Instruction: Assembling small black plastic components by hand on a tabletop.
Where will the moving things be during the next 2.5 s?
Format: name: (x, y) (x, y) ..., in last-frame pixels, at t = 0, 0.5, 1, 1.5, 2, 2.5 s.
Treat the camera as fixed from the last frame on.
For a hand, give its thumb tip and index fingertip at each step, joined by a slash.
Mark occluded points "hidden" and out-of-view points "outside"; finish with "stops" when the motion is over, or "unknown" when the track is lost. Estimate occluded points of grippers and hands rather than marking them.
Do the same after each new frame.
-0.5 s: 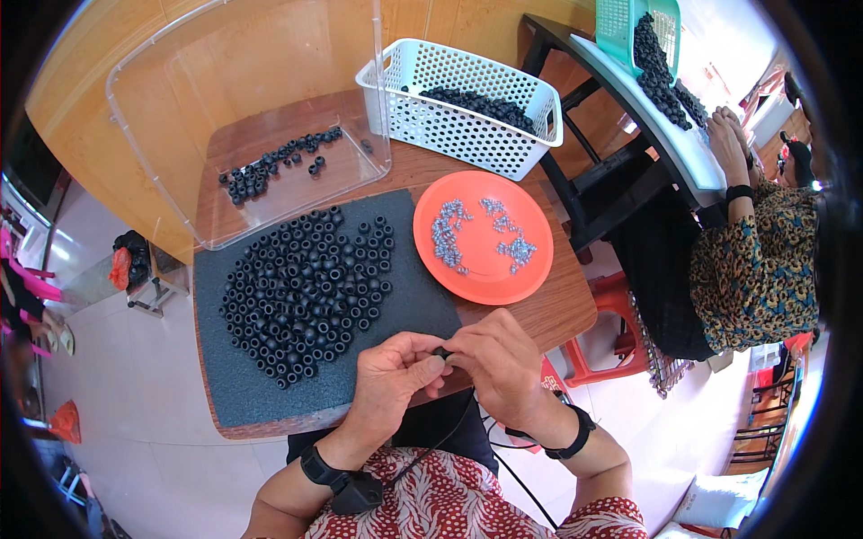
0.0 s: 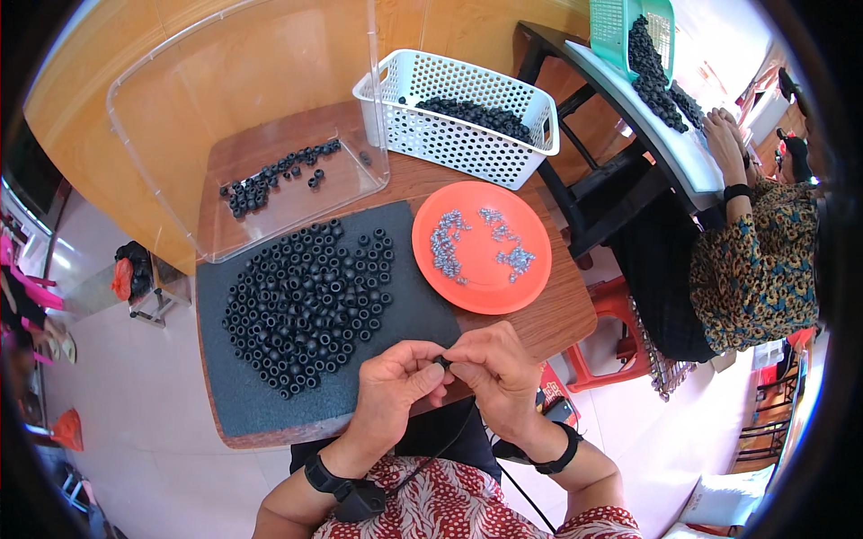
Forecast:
small black plastic ring component: (441, 361) (449, 372) (447, 358) (436, 358) (505, 191) hidden
left hand: (441, 366)/(445, 356) (438, 368)/(445, 367) (435, 360)/(447, 357) (433, 362)/(448, 363) (422, 347)/(436, 345) (430, 347)/(446, 341)
right hand: (456, 367)/(456, 354) (449, 388)/(456, 362) (452, 369)/(456, 342) (446, 383)/(445, 351) (505, 205)/(513, 191) (354, 186)/(336, 180)

